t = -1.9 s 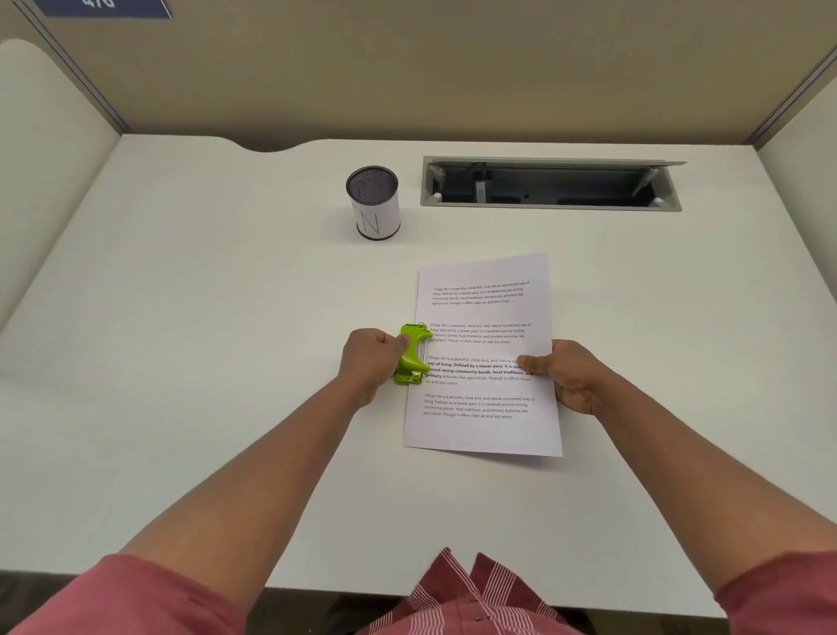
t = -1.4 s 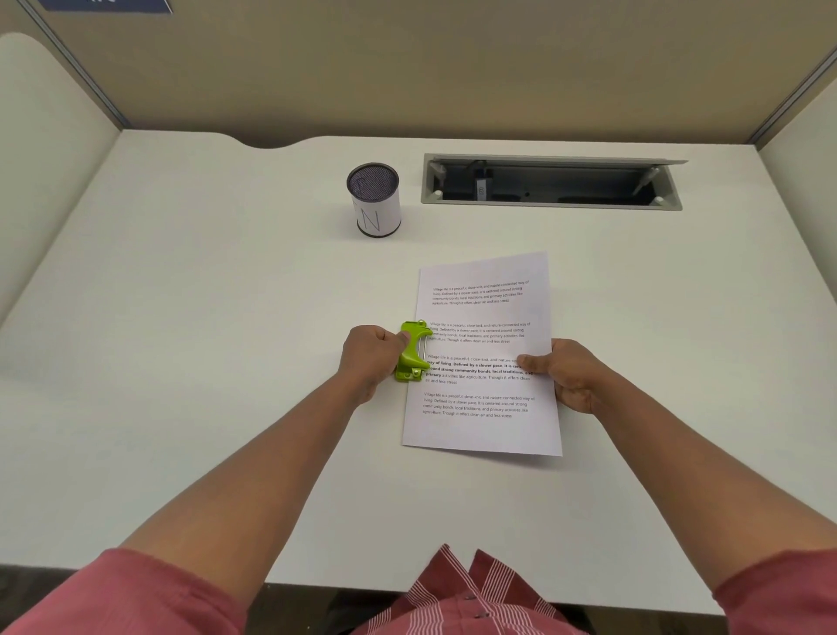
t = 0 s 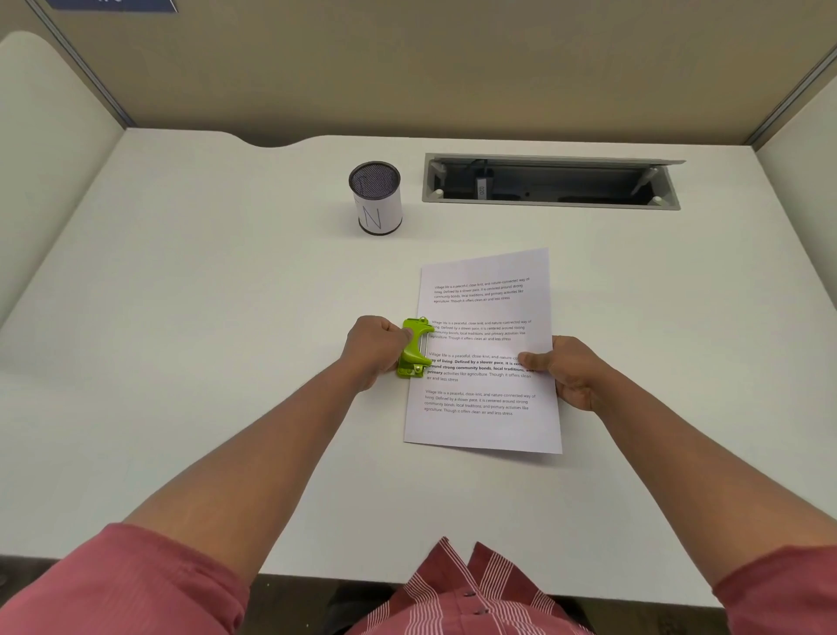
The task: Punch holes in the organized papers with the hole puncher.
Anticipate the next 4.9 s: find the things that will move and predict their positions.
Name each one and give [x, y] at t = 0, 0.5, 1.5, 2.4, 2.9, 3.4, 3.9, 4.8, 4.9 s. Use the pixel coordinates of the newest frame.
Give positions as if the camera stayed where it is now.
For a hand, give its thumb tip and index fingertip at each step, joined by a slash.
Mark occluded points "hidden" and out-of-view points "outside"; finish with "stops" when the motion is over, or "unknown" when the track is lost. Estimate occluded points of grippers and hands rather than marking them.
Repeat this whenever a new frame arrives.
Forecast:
stack of printed white papers: [483, 352] [482, 354] [482, 356] [482, 353] [481, 353] [503, 352] [555, 338] [619, 313] [620, 311]
left hand: [407, 330]/[397, 341] [427, 330]/[400, 334] [425, 346]/[392, 334] [426, 343]/[396, 337] [423, 341]/[400, 342] [426, 340]/[400, 342] [503, 308]/[469, 283] [551, 314]/[568, 303] [552, 316]/[570, 305]
right hand: [517, 363]/[512, 349] [517, 364]/[512, 352] [515, 365]/[510, 352] [517, 363]/[511, 350] [517, 364]/[511, 351] [537, 364]/[531, 350] [595, 357]/[588, 340] [647, 357]/[647, 341] [645, 358]/[645, 342]

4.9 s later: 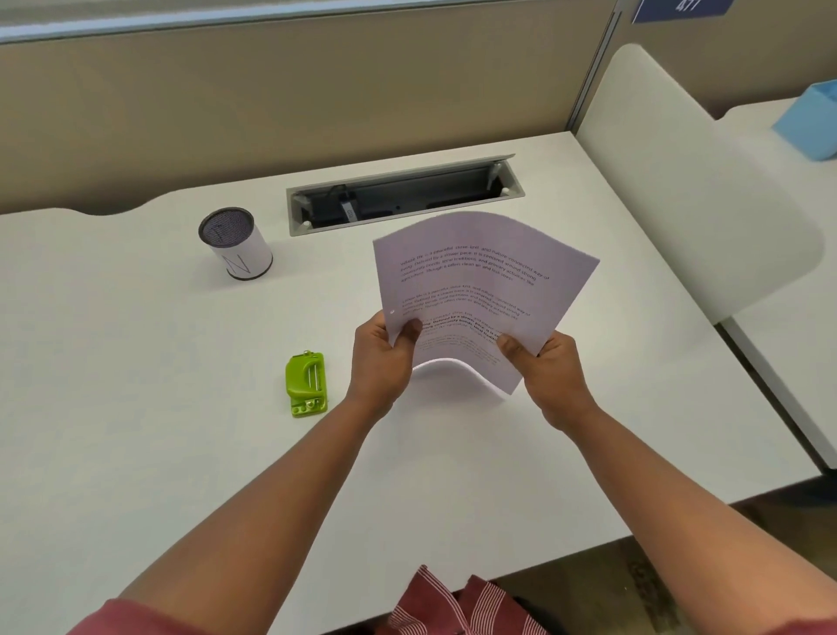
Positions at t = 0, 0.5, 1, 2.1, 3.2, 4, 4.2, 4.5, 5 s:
stack of printed white papers: [468, 301] [469, 317] [452, 283] [473, 306] [465, 313] [462, 311] [464, 304] [478, 279] [472, 297]
left hand: [414, 320]/[423, 306] [416, 328]/[424, 311] [401, 311]/[405, 299] [362, 310]/[353, 285] [393, 345]/[399, 332] [389, 339]/[388, 325] [387, 317]/[390, 309] [376, 247]/[384, 259] [406, 231]/[412, 241]
right hand: [502, 337]/[496, 323] [499, 346]/[494, 332] [509, 345]/[508, 325] [544, 341]/[539, 320] [523, 361]/[520, 346] [522, 362]/[518, 347] [525, 359]/[524, 340] [558, 317]/[573, 290] [530, 286]/[519, 277]

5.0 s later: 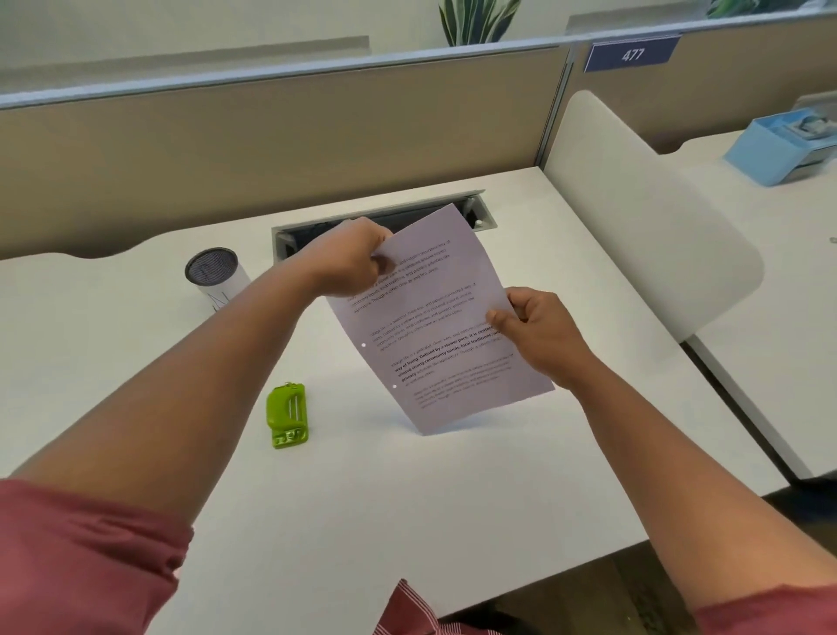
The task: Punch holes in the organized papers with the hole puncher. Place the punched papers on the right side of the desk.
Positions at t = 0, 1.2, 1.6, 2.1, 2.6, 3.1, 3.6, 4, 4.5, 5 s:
stack of printed white papers: [438, 325] [581, 342] [582, 344] [579, 346] [575, 349] [575, 347] stops
left hand: [374, 266]/[380, 275] [532, 341]/[529, 334] [539, 342]/[524, 328] [536, 343]/[514, 307] [532, 342]/[517, 320] [534, 343]/[516, 318] [501, 352]/[485, 319] [389, 367]/[376, 336] [278, 402]/[266, 392] [280, 407]/[267, 400]
right hand: [492, 313]/[481, 304] [614, 326]/[613, 317] [617, 325]/[618, 319] [619, 327]/[617, 328] [601, 329]/[615, 302] [570, 350]/[579, 317] [550, 344]/[559, 313] [434, 374]/[435, 339] [305, 425]/[315, 373] [299, 451]/[297, 385]

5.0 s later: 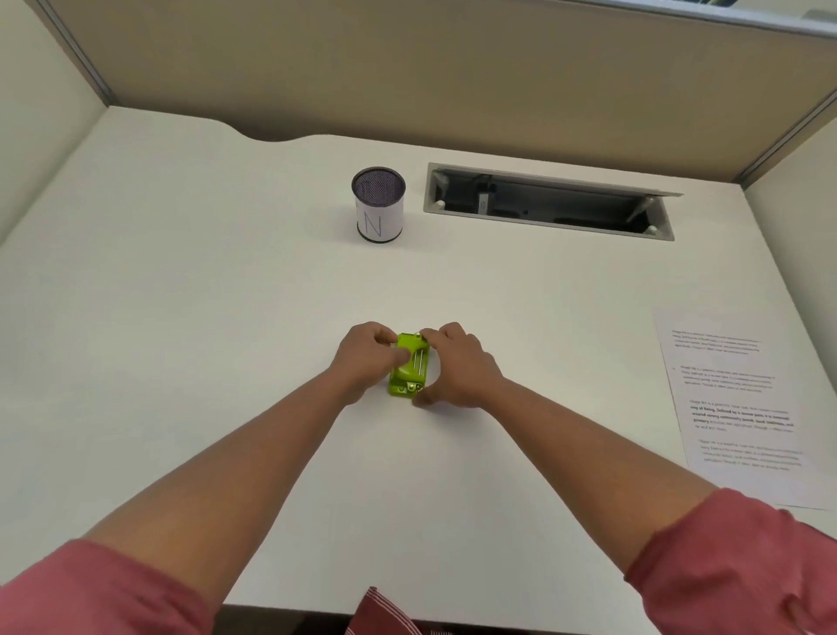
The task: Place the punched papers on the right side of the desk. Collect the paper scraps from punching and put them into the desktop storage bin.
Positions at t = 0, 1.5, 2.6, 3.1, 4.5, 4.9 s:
green hole puncher: [408, 364] [410, 361] [230, 348] [208, 344] stops
left hand: [408, 355]/[395, 342] [415, 359]/[391, 352] [232, 345]/[218, 339] [212, 339]/[198, 333] [361, 347]/[368, 334] [364, 345]/[370, 329]
right hand: [414, 405]/[423, 338] [414, 400]/[422, 330] [229, 385]/[249, 313] [201, 379]/[236, 314] [421, 394]/[416, 389] [420, 385]/[413, 392]

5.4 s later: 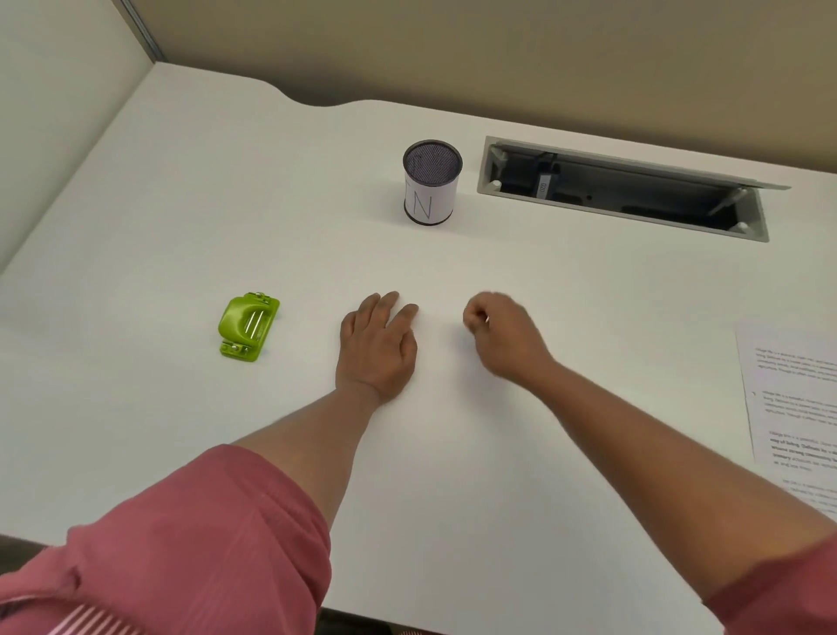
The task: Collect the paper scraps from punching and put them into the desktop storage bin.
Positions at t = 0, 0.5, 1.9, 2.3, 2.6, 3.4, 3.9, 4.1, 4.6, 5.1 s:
tiny white paper scrap: [468, 322] [446, 156] hidden hidden hidden hidden hidden hidden hidden hidden
tiny white paper scrap: [464, 338] [464, 338] [464, 338] [464, 338] [461, 337] [470, 284] [453, 156] [448, 152] [442, 160] hidden
right hand: [483, 316]/[473, 321] [472, 160]/[457, 165] [446, 250]/[438, 246] [477, 345]/[490, 349] [473, 340]/[484, 351] [475, 273]/[471, 284] [457, 149]/[454, 165] [456, 153]/[451, 167] [446, 160]/[441, 159] [451, 172]/[441, 162]

